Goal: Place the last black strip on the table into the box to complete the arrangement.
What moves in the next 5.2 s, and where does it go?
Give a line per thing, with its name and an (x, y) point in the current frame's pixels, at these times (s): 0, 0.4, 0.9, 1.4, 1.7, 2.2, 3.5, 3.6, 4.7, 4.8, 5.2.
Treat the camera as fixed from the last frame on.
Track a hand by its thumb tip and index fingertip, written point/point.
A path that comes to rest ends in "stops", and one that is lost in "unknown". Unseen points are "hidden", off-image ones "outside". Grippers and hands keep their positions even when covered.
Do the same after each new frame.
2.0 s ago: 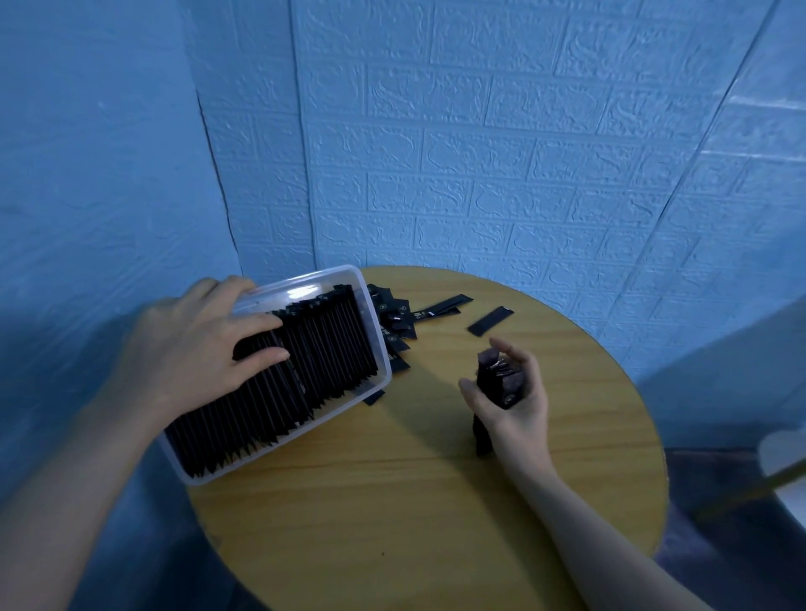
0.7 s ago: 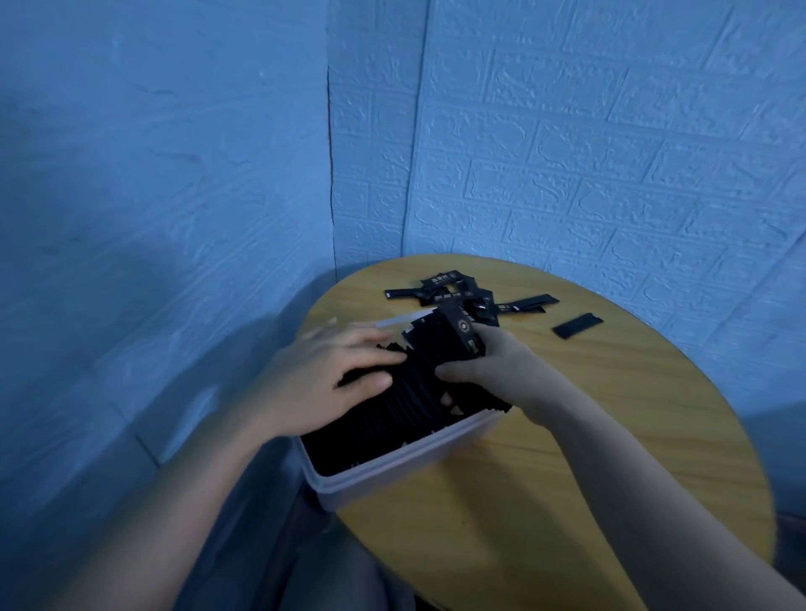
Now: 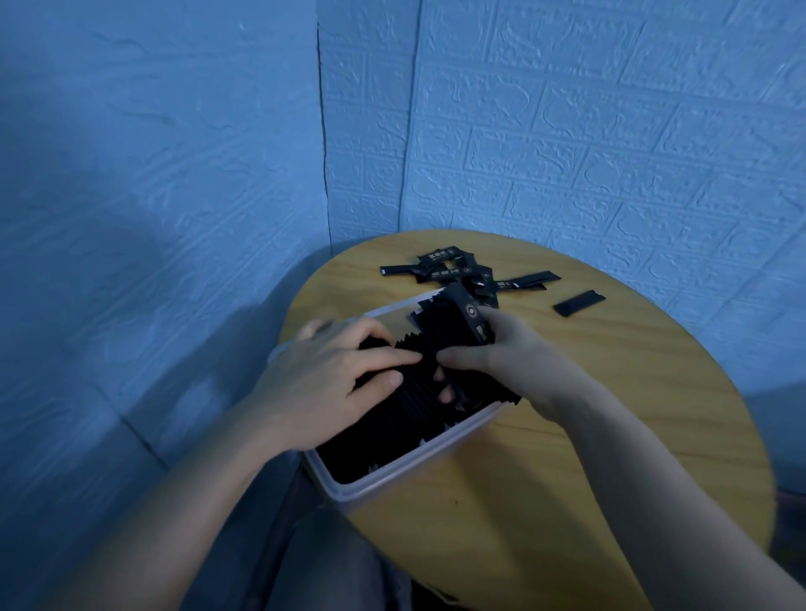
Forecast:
thick stack of black sachets: (463, 345) (455, 345) (450, 346) (464, 348) (467, 349) (464, 351) (474, 348) (474, 349) (479, 349) (478, 349) (479, 356)
left hand: (403, 366)/(427, 349) (407, 366)/(422, 363) (416, 369)/(420, 350) (429, 368)/(437, 335) (423, 371)/(438, 364) (420, 373)/(435, 375) (421, 372)/(429, 338) (420, 373)/(433, 335) (430, 377)/(436, 364) (436, 379)/(436, 366) (430, 376)/(436, 346)
right hand: (441, 360)/(438, 339) (436, 360)/(429, 337) (424, 368)/(425, 350) (436, 361)/(437, 346) (441, 361)/(443, 351) (442, 365)/(441, 351) (447, 369)/(443, 343) (447, 371)/(442, 344) (453, 360)/(450, 346) (454, 357)/(453, 343) (457, 372)/(454, 362)

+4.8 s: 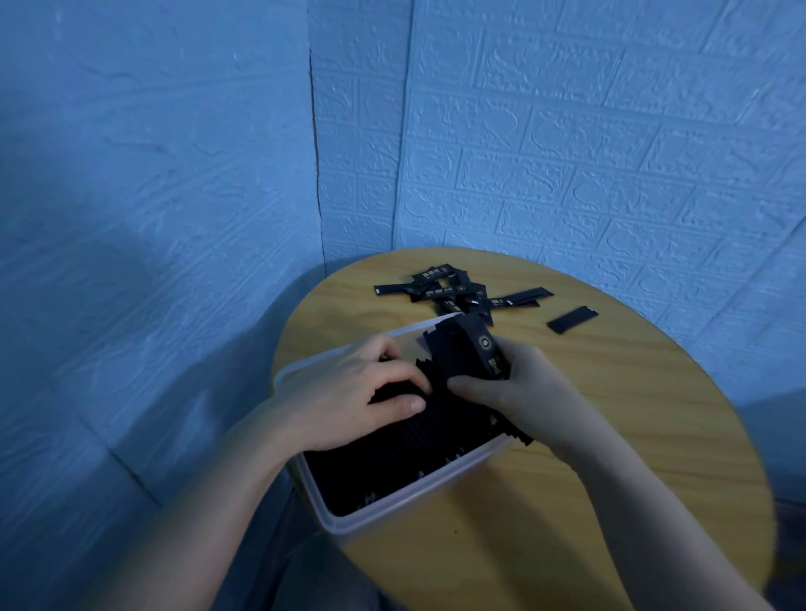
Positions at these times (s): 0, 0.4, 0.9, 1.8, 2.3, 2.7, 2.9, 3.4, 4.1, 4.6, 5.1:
thick stack of black sachets: (474, 372) (475, 378) (472, 384) (478, 384) (480, 383) (488, 371) (484, 370) (480, 378) (474, 379) (498, 391) (498, 392)
left hand: (432, 404)/(432, 389) (426, 401)/(431, 368) (435, 402)/(443, 372) (423, 382)/(433, 354) (420, 383)/(443, 376) (417, 387)/(443, 380) (418, 387)/(443, 381) (418, 386)/(440, 375) (417, 386)/(438, 356) (419, 386)/(441, 368) (419, 386)/(446, 352)
right hand: (450, 380)/(448, 365) (454, 396)/(450, 385) (446, 408)/(441, 394) (447, 407)/(443, 395) (447, 399)/(447, 391) (462, 378)/(459, 364) (470, 378)/(453, 351) (454, 383)/(446, 356) (459, 378)/(446, 366) (465, 377)/(446, 372) (462, 381)/(446, 375)

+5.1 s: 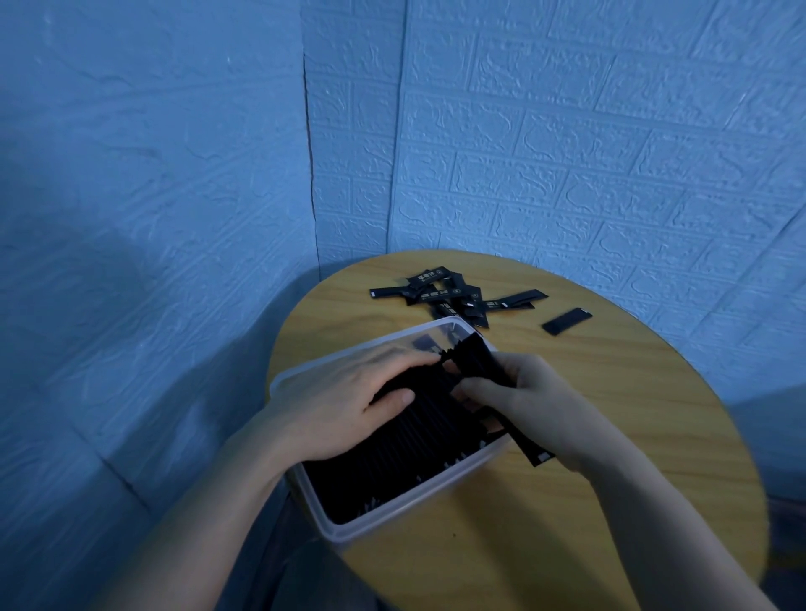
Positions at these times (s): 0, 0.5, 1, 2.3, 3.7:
thick stack of black sachets: (495, 394) (491, 397) (492, 396) (472, 391) (476, 392)
left hand: (416, 389)/(443, 355) (415, 391)/(447, 375) (417, 387)/(437, 375) (425, 389)/(439, 369) (425, 388)/(446, 350)
right hand: (460, 384)/(443, 378) (454, 402)/(443, 395) (456, 410)/(445, 392) (462, 388)/(446, 355) (467, 388)/(446, 381)

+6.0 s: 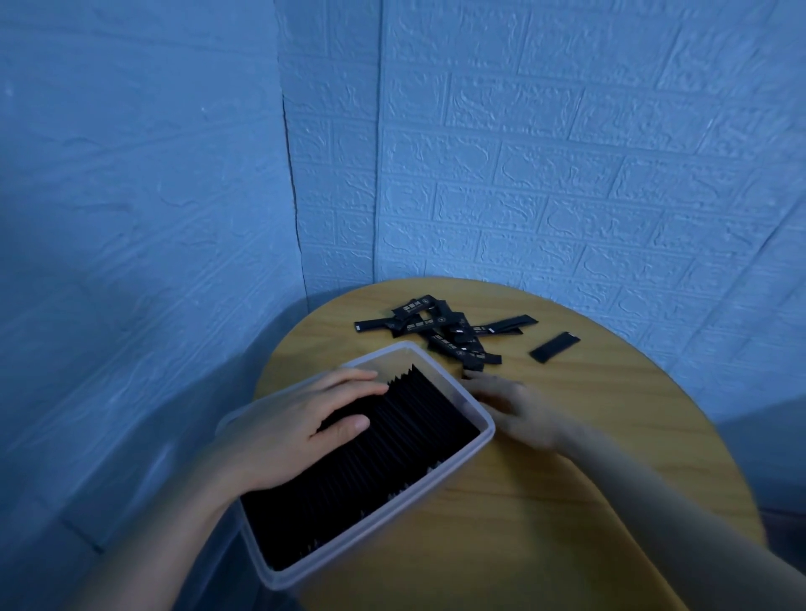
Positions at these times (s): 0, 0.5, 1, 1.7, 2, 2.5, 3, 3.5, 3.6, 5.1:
loose pile of black sachets: (437, 330) (437, 330) (426, 325) (530, 414) (571, 466) (583, 473) (583, 473) (607, 490) (607, 493) (577, 503)
black strip sachet: (554, 346) (554, 346) (554, 346) (554, 346) (554, 346) (559, 349) (585, 375) (610, 419) (610, 419) hidden
black strip sachet: (505, 325) (505, 325) (505, 325) (505, 325) (505, 325) (527, 337) (550, 359) (570, 410) (570, 410) hidden

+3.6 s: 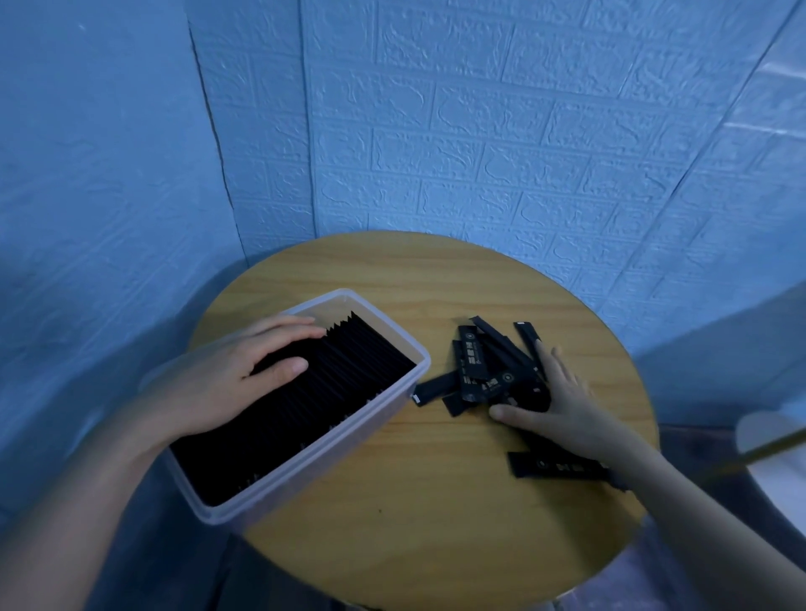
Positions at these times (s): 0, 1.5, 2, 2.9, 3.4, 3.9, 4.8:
loose pile of black sachets: (526, 408) (456, 402) stops
small bunch of black sachets: hidden (516, 303) (506, 347) (370, 333) (369, 333) (369, 332) (377, 317)
left hand: (304, 359)/(330, 329) (301, 361)/(331, 332) (302, 361)/(331, 332) (307, 354)/(329, 328) (310, 358)/(329, 327) (322, 347)/(328, 321) (325, 349)/(330, 328)
right hand: (493, 413)/(535, 339) (498, 301)/(496, 292) (482, 351)/(498, 301) (335, 343)/(346, 318) (344, 348)/(337, 322) (348, 349)/(339, 327) (360, 323)/(350, 305)

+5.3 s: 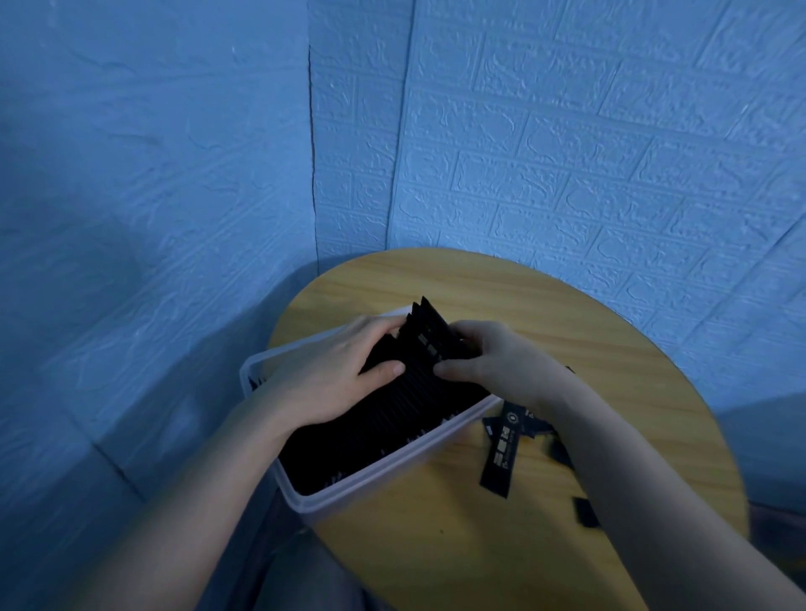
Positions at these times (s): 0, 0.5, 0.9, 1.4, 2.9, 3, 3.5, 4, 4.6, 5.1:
small bunch of black sachets: (442, 348) (443, 348) (448, 346) (444, 349) (443, 351) (443, 351) (444, 354) (438, 360) (439, 360) (445, 371)
left hand: (405, 359)/(412, 313) (404, 358)/(412, 308) (405, 359)/(424, 326) (403, 362)/(415, 326) (403, 358)/(403, 321) (403, 358)/(404, 321) (405, 361)/(406, 309) (405, 362)/(409, 316) (406, 361)/(416, 304) (405, 361)/(420, 325)
right hand: (435, 366)/(426, 346) (431, 375)/(427, 351) (443, 369)/(430, 350) (436, 379)/(429, 352) (435, 353)/(429, 357) (447, 351)/(429, 352) (444, 367)/(434, 347) (443, 377)/(426, 350) (455, 374)/(434, 346) (459, 365)/(437, 350)

